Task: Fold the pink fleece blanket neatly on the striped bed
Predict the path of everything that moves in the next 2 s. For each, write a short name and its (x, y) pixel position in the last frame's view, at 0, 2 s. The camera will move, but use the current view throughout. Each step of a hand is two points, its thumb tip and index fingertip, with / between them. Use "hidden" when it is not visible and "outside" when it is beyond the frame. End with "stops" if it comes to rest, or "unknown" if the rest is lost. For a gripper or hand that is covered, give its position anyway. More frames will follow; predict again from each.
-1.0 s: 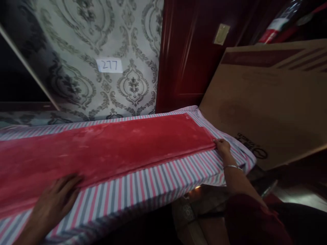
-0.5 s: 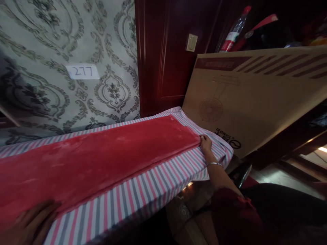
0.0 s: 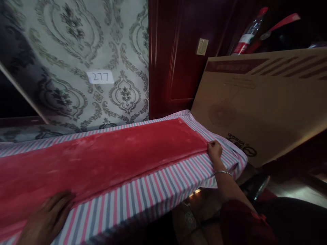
pink fleece blanket: (89, 165) (98, 161)
left hand: (66, 207)/(76, 201) (128, 162)/(131, 149)
right hand: (208, 143)/(208, 143) (181, 119)/(184, 125)

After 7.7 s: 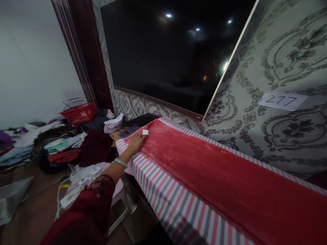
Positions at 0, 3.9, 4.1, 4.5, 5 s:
pink fleece blanket: (225, 176) (222, 174) (222, 178) (240, 185) (240, 187)
left hand: (143, 139)/(146, 136) (143, 142)/(143, 136) (144, 143)/(143, 138) (162, 150)/(162, 140) (169, 156)/(170, 148)

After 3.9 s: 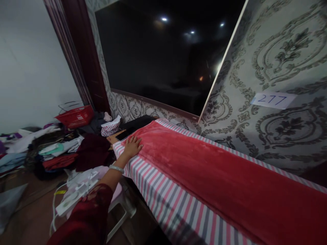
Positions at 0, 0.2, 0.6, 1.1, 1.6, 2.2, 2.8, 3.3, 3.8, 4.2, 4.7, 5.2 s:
pink fleece blanket: (220, 174) (219, 178) (237, 184) (237, 186) (230, 179) (233, 182) (234, 185) (230, 181) (223, 184) (223, 190) (222, 187) (207, 180)
left hand: (141, 145)/(141, 139) (141, 145)/(141, 140) (159, 152)/(160, 142) (167, 158)/(167, 150) (185, 176)/(189, 176) (190, 183)/(197, 182) (212, 202)/(216, 203) (191, 170)/(196, 172) (158, 126)/(159, 125) (157, 122)/(158, 123) (160, 120)/(159, 119) (174, 127)/(170, 124)

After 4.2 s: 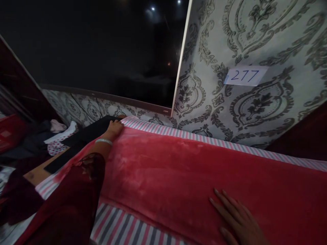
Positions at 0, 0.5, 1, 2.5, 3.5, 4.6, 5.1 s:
pink fleece blanket: (209, 191) (209, 190) (186, 181) (187, 158) (184, 156) (180, 157) (178, 156)
left hand: (120, 126)/(123, 127) (124, 123)/(124, 121) (144, 130)/(139, 125) (227, 196)/(227, 177) (231, 203)/(227, 178) (223, 203)/(222, 179) (221, 202)/(221, 180)
right hand: (222, 226)/(214, 201) (222, 226)/(213, 201) (215, 218)/(207, 195) outside outside outside outside

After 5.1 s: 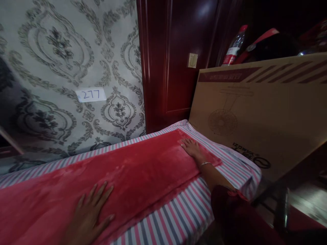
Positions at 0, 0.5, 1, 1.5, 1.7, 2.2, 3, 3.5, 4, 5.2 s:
pink fleece blanket: (89, 191) (81, 200) (87, 195) stops
left hand: (110, 212)/(111, 189) (111, 212)/(113, 188) (113, 212)/(113, 188) (135, 173)/(132, 162) (139, 171)/(136, 161) (137, 174)/(136, 162) (138, 173)/(136, 162) (138, 172)/(135, 162) (138, 171)/(135, 160) (157, 195)/(158, 178)
right hand: (180, 145)/(181, 140) (181, 142)/(181, 139) (169, 152)/(168, 146) (169, 152)/(168, 146) (169, 151)/(168, 145) (174, 136)/(174, 132) (178, 144)/(179, 139) (192, 140)/(191, 137) (195, 154)/(195, 147) (189, 160)/(190, 151)

